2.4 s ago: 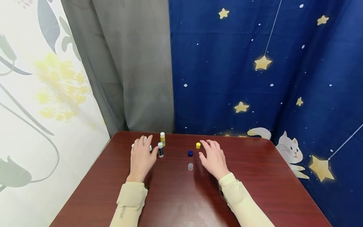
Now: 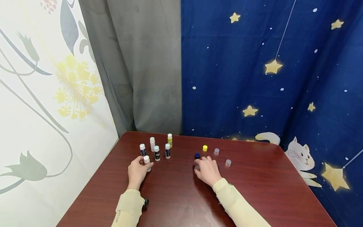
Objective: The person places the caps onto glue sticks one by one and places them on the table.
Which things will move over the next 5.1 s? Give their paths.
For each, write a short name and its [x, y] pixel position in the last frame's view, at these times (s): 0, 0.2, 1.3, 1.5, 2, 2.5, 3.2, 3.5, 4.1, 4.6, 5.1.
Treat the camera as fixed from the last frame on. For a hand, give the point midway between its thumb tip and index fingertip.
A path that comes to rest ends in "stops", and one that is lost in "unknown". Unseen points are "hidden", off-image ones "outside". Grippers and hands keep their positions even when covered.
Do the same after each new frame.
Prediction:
white glue stick: [147, 163] [147, 163] [149, 159] [151, 157] [154, 154] [155, 153] [161, 154] [164, 153] [169, 154] [173, 156] [176, 155]
clear plastic cap: [197, 168] [197, 168] [199, 165] [200, 163] [202, 161] [205, 156] [210, 152] stops
left hand: [146, 161] [146, 162] [147, 159] [149, 157] [152, 154] [154, 153] [159, 153] [162, 153] [167, 155] [171, 156] [173, 155]
right hand: [192, 166] [191, 168] [194, 164] [195, 163] [197, 160] [200, 155] [206, 150] [207, 150] [208, 148] [208, 148] [205, 148]

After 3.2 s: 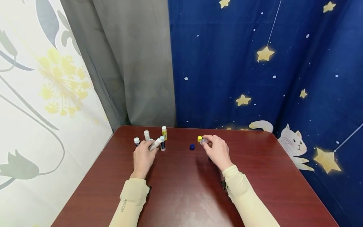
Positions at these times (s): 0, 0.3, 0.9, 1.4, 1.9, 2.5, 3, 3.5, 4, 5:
white glue stick: [154, 146] [158, 145] [163, 146] [166, 147] [170, 146] [173, 146] [175, 147] [178, 148] [180, 149] [184, 149]
clear plastic cap: [203, 142] [204, 141] [205, 139] [205, 139] [202, 140] [198, 140] [195, 141] [192, 142] [192, 144] [192, 145]
left hand: [153, 145] [156, 145] [161, 146] [165, 147] [167, 146] [171, 146] [173, 147] [175, 148] [177, 150] [179, 150]
right hand: [199, 141] [200, 140] [201, 138] [201, 138] [198, 138] [195, 138] [192, 139] [189, 141] stops

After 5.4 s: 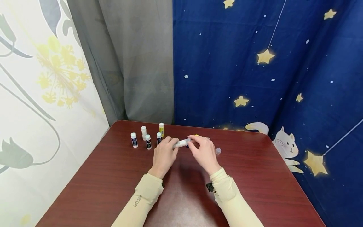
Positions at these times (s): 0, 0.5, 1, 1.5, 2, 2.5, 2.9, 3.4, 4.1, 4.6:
white glue stick: [180, 144] [180, 144] [181, 144] [181, 145] [181, 146] [181, 146] [183, 143] [190, 139] [208, 133] [218, 131]
clear plastic cap: [188, 141] [187, 142] [187, 142] [186, 143] [186, 144] [186, 143] [191, 140] [199, 135] [216, 130] [226, 127]
left hand: [175, 145] [176, 145] [177, 144] [178, 145] [178, 145] [179, 145] [178, 145] [169, 141] [156, 136] [151, 136]
right hand: [185, 140] [184, 140] [184, 141] [183, 141] [183, 144] [183, 142] [187, 138] [196, 134] [213, 129] [222, 127]

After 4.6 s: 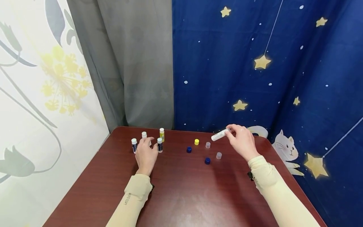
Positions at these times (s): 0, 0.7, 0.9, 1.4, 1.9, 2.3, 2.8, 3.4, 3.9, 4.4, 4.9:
white glue stick: [219, 135] [230, 135] [233, 135] [241, 136] [252, 139] [257, 142] [262, 145] [273, 155] [275, 156] [276, 158] [276, 159]
clear plastic cap: [227, 131] [238, 131] [240, 131] [248, 131] [257, 134] [262, 137] [267, 140] [278, 150] [279, 151] [280, 153] [280, 154]
dark blue glue stick: [150, 144] [150, 144] [150, 144] [150, 144] [150, 147] [149, 146] [150, 146] [150, 138] [155, 134] [157, 134] [163, 134]
left hand: [152, 141] [149, 140] [148, 140] [147, 141] [146, 141] [146, 142] [147, 144] [149, 136] [154, 132] [157, 130] [162, 132]
right hand: [223, 131] [234, 130] [237, 130] [244, 131] [254, 133] [258, 136] [263, 140] [274, 148] [275, 150] [276, 152] [276, 154]

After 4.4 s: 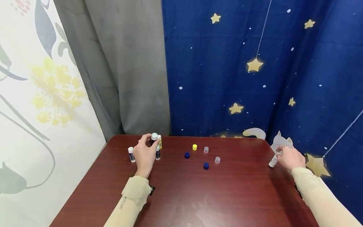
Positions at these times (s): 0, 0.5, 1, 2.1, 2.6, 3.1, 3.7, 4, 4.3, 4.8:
dark blue glue stick: [152, 141] [157, 142] [161, 142] [168, 144] [169, 146] [171, 148] [171, 149] stops
left hand: [152, 138] [158, 139] [162, 140] [168, 142] [170, 144] [171, 146] [172, 148] stops
right hand: [275, 154] [274, 155] [274, 155] [272, 151] [256, 144] [244, 144] [233, 146] [226, 149] [219, 152] [212, 157]

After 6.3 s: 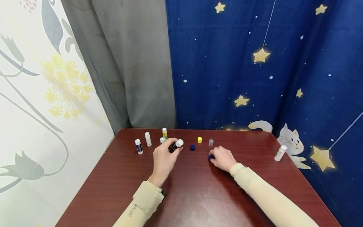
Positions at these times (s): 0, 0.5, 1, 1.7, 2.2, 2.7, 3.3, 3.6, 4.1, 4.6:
dark blue glue stick: [175, 146] [178, 148] [180, 147] [182, 146] [184, 146] [185, 146] [186, 147] stops
dark blue cap: [211, 158] [215, 152] [219, 146] [217, 140] [212, 139] [210, 138] [208, 139] [207, 139] [203, 140] [199, 141]
left hand: [177, 144] [180, 146] [182, 146] [183, 145] [184, 145] [185, 145] [185, 146] stops
right hand: [207, 159] [210, 153] [215, 146] [213, 140] [209, 138] [207, 138] [204, 139] [203, 139] [199, 139] [197, 141]

